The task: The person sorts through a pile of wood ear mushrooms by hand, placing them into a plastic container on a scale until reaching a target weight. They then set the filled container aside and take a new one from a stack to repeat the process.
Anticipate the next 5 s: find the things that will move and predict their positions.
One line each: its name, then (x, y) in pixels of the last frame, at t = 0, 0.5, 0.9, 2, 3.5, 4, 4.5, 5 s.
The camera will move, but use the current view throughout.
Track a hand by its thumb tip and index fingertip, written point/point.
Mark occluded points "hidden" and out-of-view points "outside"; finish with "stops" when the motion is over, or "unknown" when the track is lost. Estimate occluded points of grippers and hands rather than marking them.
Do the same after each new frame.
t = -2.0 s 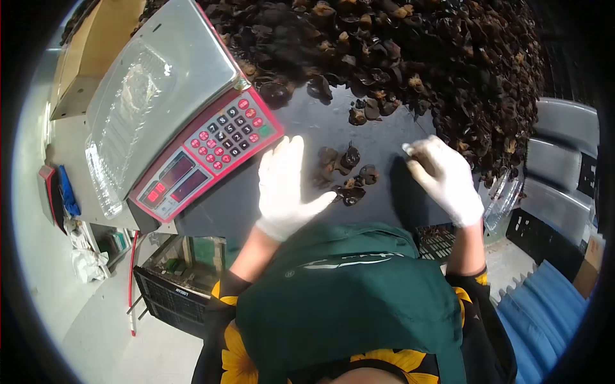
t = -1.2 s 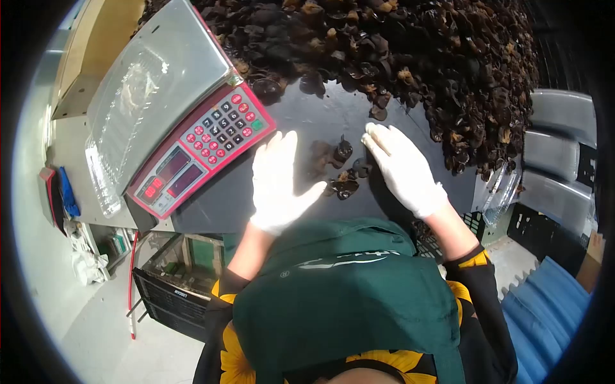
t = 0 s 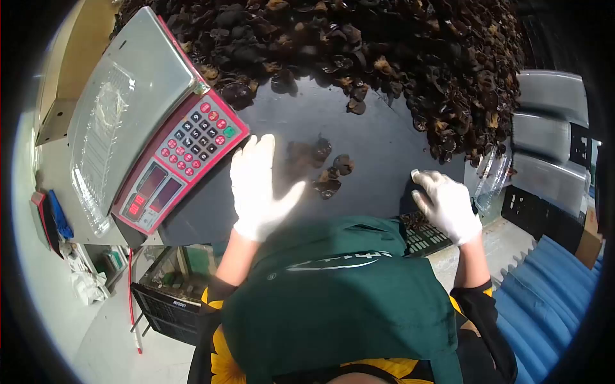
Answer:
left hand: (301, 183)/(276, 134) (293, 182)/(271, 141) (293, 182)/(275, 140) (292, 182)/(275, 140) (353, 8)/outside (301, 135)/(312, 121) (328, 103)/(331, 51) (261, 203)/(264, 182)
right hand: (418, 193)/(419, 174) (356, 98)/(358, 95) (356, 101)/(360, 81) (346, 88)/(348, 68) outside (378, 140)/(365, 128) (362, 99)/(361, 61) (378, 189)/(366, 174)

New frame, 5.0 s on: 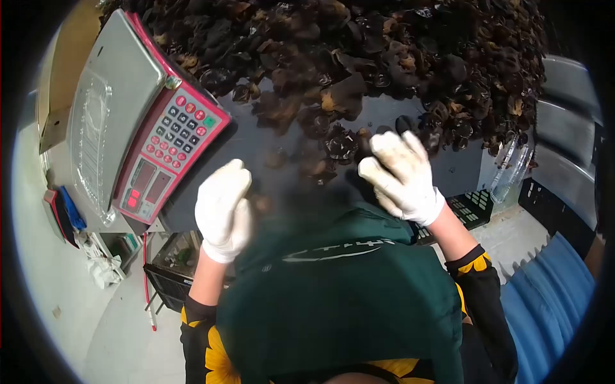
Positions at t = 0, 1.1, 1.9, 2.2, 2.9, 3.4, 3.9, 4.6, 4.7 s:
left hand: (243, 197)/(245, 174) (252, 212)/(241, 187) (244, 187)/(229, 163) (243, 184)/(230, 160) (243, 185)/(225, 160) (244, 183)/(226, 160) (262, 179)/(243, 152) (294, 149)/(296, 114) (303, 143)/(312, 107)
right hand: (377, 180)/(362, 163) (358, 148)/(342, 135) (329, 198)/(312, 174) (361, 102)/(349, 73) (343, 148)/(334, 142) (294, 175)/(302, 160) (449, 201)/(452, 180) (376, 170)/(368, 147) (393, 167)/(378, 151)

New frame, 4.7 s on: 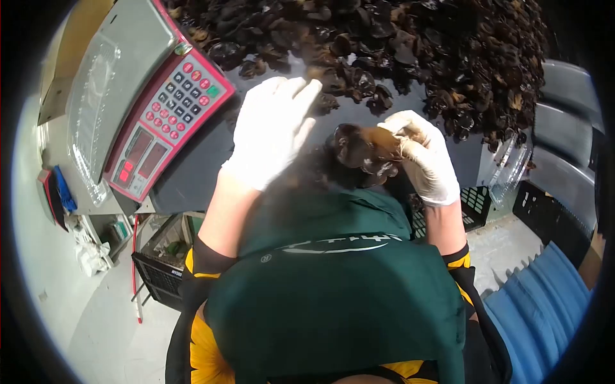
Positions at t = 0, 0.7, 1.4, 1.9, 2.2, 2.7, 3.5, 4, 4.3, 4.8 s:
large wood ear mushroom piece: (365, 150) (322, 106) hidden hidden hidden hidden hidden hidden hidden hidden
left hand: (306, 119)/(318, 82) (263, 104)/(267, 75) (272, 122)/(287, 95) (328, 147)/(337, 109) (316, 99)/(324, 66) (317, 97)/(318, 57) (320, 86)/(316, 48) (299, 143)/(307, 112) (343, 99)/(347, 50) (300, 157)/(304, 125)
right hand: (397, 143)/(383, 128) (346, 139)/(343, 92) (448, 195)/(458, 153) (368, 159)/(350, 133) (415, 64)/(423, 30) (390, 80)/(396, 55) (452, 130)/(462, 98) (379, 171)/(365, 140) (398, 97)/(405, 58) (381, 188)/(364, 168)

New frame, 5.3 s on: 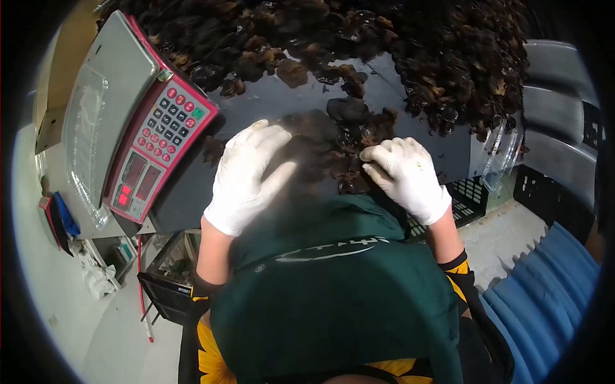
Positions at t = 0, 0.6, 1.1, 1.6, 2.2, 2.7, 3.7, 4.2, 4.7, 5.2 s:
handful of wood ear mushrooms: (317, 156) (317, 156) (317, 156) (301, 159) (278, 162) (278, 162) (295, 166) (292, 149) (197, 159) (87, 135)
left hand: (286, 167)/(286, 137) (286, 166)/(285, 137) (279, 168)/(280, 132) (257, 168)/(250, 124) (250, 198)/(215, 144) (248, 196)/(215, 143) (276, 202)/(227, 145) (300, 170)/(271, 105) (194, 183)/(136, 112) (83, 149)/(66, 134)
right hand: (371, 167)/(365, 154) (395, 175)/(381, 136) (336, 131)/(329, 101) (354, 138)/(346, 131) (333, 139)/(319, 122) (299, 134)/(293, 120) (341, 189)/(339, 129) (302, 157)/(273, 130) (203, 163)/(151, 148) (87, 130)/(69, 126)

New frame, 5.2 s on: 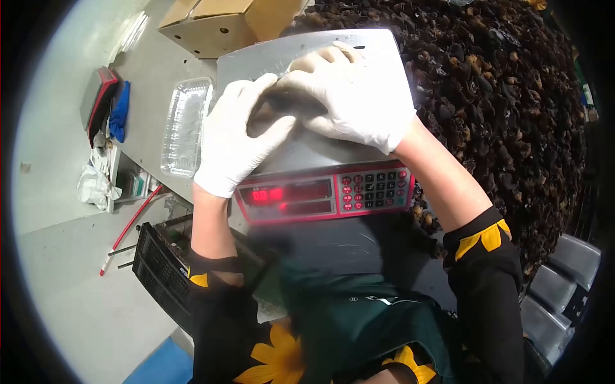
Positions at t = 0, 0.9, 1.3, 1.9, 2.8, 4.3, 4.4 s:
clear plastic container: (274, 108) (274, 108) (274, 108) (274, 108) (274, 108) (313, 122) (309, 121)
handful of wood ear mushrooms: (283, 106) (322, 123) (322, 123) (333, 115) (342, 107) (327, 110) (324, 110)
left hand: (281, 121)/(273, 80) (251, 150)/(219, 102) (228, 171)/(215, 139) (291, 129)/(286, 93) (335, 148)/(325, 71) (252, 157)/(236, 127) (247, 158)/(237, 128)
right hand: (307, 112)/(289, 80) (471, 152)/(467, 128) (404, 264)/(409, 234) (365, 142)/(380, 87) (367, 136)/(378, 79) (402, 119)/(403, 114) (405, 113)/(402, 113)

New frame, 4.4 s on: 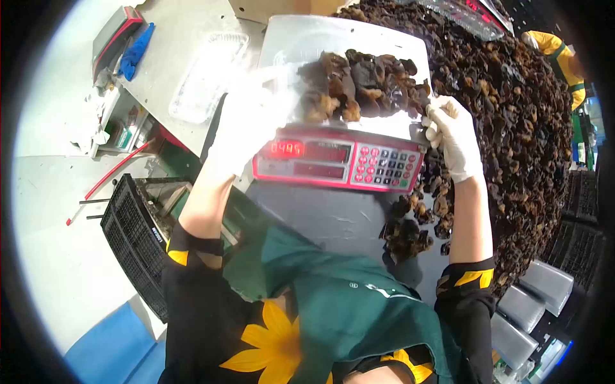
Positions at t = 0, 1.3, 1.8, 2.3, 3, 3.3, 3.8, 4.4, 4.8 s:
clear plastic container: (208, 77) (214, 64) hidden hidden (344, 97) stops
left hand: (288, 103)/(283, 75) (217, 90)/(213, 88) unknown
right hand: (428, 105)/(425, 106) (481, 93)/(470, 86) unknown

